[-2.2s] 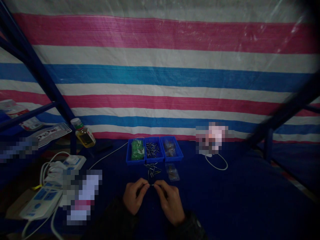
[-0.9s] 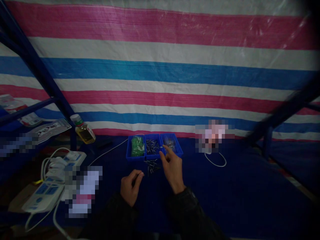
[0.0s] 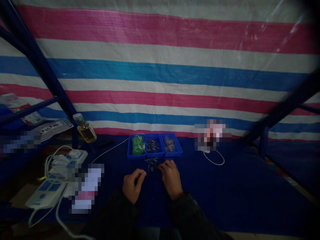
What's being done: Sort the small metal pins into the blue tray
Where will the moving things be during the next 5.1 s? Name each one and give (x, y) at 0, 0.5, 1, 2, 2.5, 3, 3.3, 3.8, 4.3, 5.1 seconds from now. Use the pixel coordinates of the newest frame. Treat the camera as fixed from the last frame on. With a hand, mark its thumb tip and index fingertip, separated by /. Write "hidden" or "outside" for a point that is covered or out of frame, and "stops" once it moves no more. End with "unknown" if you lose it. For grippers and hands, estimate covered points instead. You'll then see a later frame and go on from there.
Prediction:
small metal pin: (157, 167) (155, 171) (152, 178) stops
left hand: (145, 173)/(147, 177) (147, 174)/(148, 174) (151, 179)/(152, 184) stops
right hand: (162, 166)/(158, 169) (161, 172)/(156, 173) (157, 178)/(151, 179) (156, 178)/(150, 180) (156, 177)/(152, 181) (155, 177)/(151, 180) stops

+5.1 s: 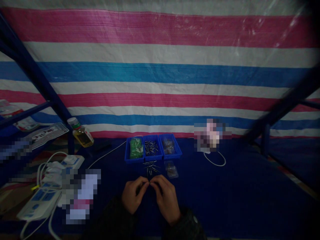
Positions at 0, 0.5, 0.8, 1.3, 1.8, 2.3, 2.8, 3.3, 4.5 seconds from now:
small metal pin: (150, 183) (149, 181) (148, 181) (149, 181) (149, 182) (150, 182) (148, 182) (159, 154) hidden
left hand: (149, 183)/(150, 187) (148, 182)/(149, 186) (148, 182)/(149, 186) (148, 182)/(149, 186) (148, 182)/(149, 186) (148, 182)/(149, 186) (146, 181)/(148, 186) (143, 176)/(144, 180) (145, 179)/(148, 178)
right hand: (153, 182)/(149, 184) (153, 183)/(147, 184) (152, 182)/(146, 183) (152, 182)/(147, 184) (154, 182)/(149, 185) (155, 180)/(153, 187) (152, 183)/(152, 192) (160, 155)/(158, 152) (154, 177)/(150, 179)

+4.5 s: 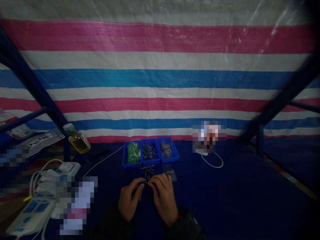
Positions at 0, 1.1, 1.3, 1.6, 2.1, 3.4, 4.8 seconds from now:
left hand: (143, 184)/(146, 183) (146, 187)/(147, 193) (146, 188)/(148, 194) (146, 187)/(147, 194) (145, 186)/(146, 193) stops
right hand: (153, 182)/(148, 184) (151, 187)/(145, 189) (151, 186)/(147, 189) (151, 187)/(146, 188) (152, 187)/(147, 187) (152, 185)/(148, 189) (153, 185)/(150, 191)

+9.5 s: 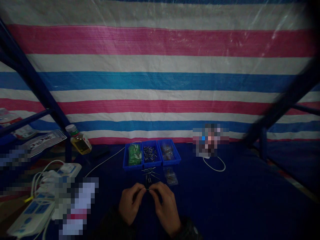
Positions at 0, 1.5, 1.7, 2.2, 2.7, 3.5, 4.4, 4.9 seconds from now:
small metal pin: hidden hidden hidden hidden hidden hidden (149, 178) (145, 186)
left hand: (146, 188)/(146, 196) (146, 188)/(146, 196) (143, 188)/(144, 194) (142, 186)/(143, 192) (142, 186)/(144, 192) (144, 185)/(145, 191) (143, 185)/(144, 186) (146, 186)/(147, 187)
right hand: (152, 190)/(148, 193) (154, 189)/(151, 192) (159, 185)/(156, 189) (159, 164)/(157, 165) (157, 175)/(154, 179) (158, 177)/(155, 180) (153, 178)/(150, 180) (150, 188)/(143, 187)

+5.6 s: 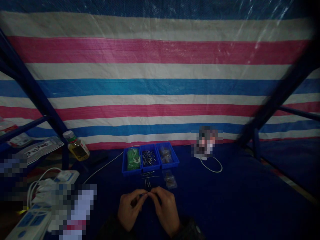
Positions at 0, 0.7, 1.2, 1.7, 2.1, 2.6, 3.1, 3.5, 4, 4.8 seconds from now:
left hand: (147, 195)/(149, 195) (145, 195)/(146, 197) (146, 194)/(147, 197) (145, 194)/(147, 199) (144, 193)/(145, 199) (144, 193)/(145, 201) (144, 193)/(144, 203) (144, 193)/(141, 207) (142, 192)/(140, 207) (144, 192)/(143, 204)
right hand: (151, 192)/(149, 197) (150, 194)/(143, 193) (150, 194)/(145, 195) (151, 194)/(147, 199) (150, 195)/(145, 198) (150, 196)/(146, 198) stops

